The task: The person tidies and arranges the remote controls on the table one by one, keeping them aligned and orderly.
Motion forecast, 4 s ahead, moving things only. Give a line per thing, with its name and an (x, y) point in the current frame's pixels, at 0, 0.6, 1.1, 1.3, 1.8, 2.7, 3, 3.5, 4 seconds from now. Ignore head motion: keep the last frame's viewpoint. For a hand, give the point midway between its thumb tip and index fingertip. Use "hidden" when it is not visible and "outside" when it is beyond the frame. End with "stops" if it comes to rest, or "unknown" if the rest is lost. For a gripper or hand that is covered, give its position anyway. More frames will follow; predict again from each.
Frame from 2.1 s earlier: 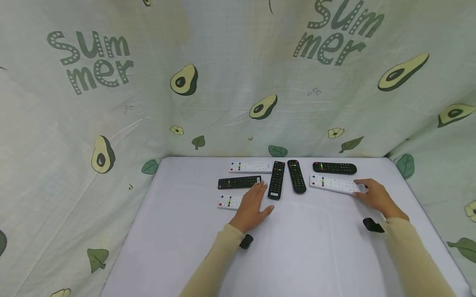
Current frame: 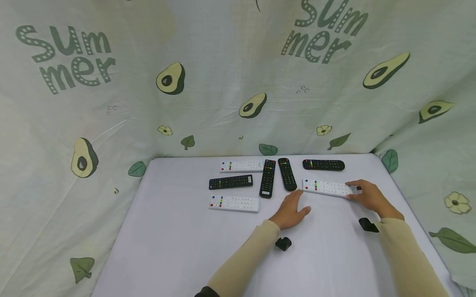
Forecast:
white remote control: (329, 188) (331, 191) (330, 194) (330, 194) (329, 198) (314, 198) (308, 200) (295, 206) (279, 217)
left hand: (310, 200) (310, 196) (312, 197) (313, 197) (310, 198) (289, 191) (282, 193) (268, 194) (252, 199)
right hand: (353, 193) (354, 197) (355, 199) (355, 200) (353, 204) (338, 207) (330, 211) (314, 219) (296, 231)

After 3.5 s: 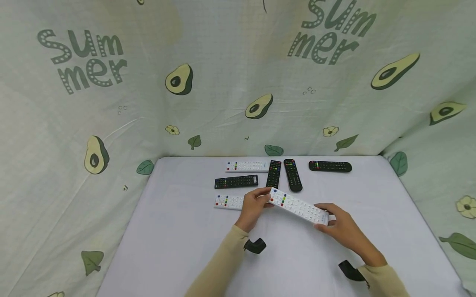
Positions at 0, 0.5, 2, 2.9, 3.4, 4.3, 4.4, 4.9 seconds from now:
white remote control: (300, 207) (284, 217) (237, 247) (224, 249) stops
left hand: (273, 194) (257, 198) (228, 218) (221, 220) (222, 220) (223, 220) (223, 219) (217, 211)
right hand: (319, 220) (300, 232) (248, 267) (233, 269) (229, 267) (230, 265) (233, 263) (252, 238)

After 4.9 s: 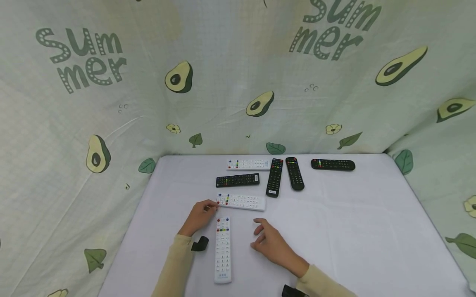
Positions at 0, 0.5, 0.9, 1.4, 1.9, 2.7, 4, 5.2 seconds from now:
white remote control: (241, 201) (241, 201) (241, 201) (242, 201) (242, 202) (249, 207) (251, 236) (250, 246)
left hand: (218, 210) (213, 200) (216, 198) (217, 199) (217, 199) (225, 196) (242, 206) (248, 215)
right hand: (253, 237) (270, 215) (270, 208) (265, 206) (265, 206) (272, 218) (261, 260) (259, 263)

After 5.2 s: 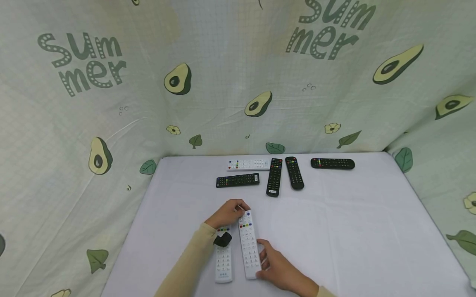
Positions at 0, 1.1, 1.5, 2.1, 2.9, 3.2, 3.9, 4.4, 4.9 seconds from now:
white remote control: (249, 244) (252, 247) (248, 224) stops
left hand: (248, 214) (252, 217) (256, 211) (268, 203) (291, 198) (298, 193) (312, 186) (316, 181) (317, 178)
right hand: (258, 262) (262, 255) (280, 232) (312, 207) (345, 184) (355, 176) (363, 161) (359, 160) (357, 161)

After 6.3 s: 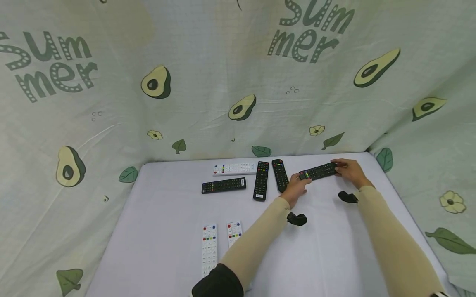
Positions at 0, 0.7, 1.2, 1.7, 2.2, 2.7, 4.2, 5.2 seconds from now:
black rounded remote control: (318, 172) (315, 177) (306, 194) (292, 212) (279, 232) (269, 241) (264, 248) (263, 250)
left hand: (310, 178) (297, 177) (286, 186) (273, 195) (268, 208) (265, 215) (261, 222) (262, 224)
right hand: (340, 166) (340, 176) (329, 199) (311, 225) (292, 248) (279, 261) (273, 266) (276, 262)

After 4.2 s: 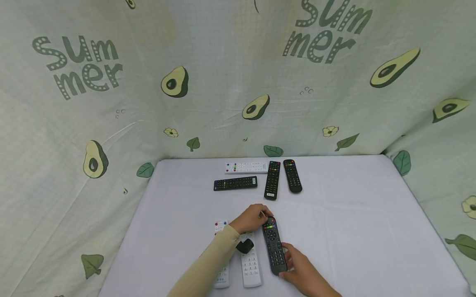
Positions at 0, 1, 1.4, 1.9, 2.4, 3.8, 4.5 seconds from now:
left hand: (272, 221) (273, 222) (274, 218) (278, 213) (285, 205) (291, 194) (291, 189)
right hand: (282, 264) (286, 260) (299, 242) (311, 212) (310, 192) (303, 189) (307, 191)

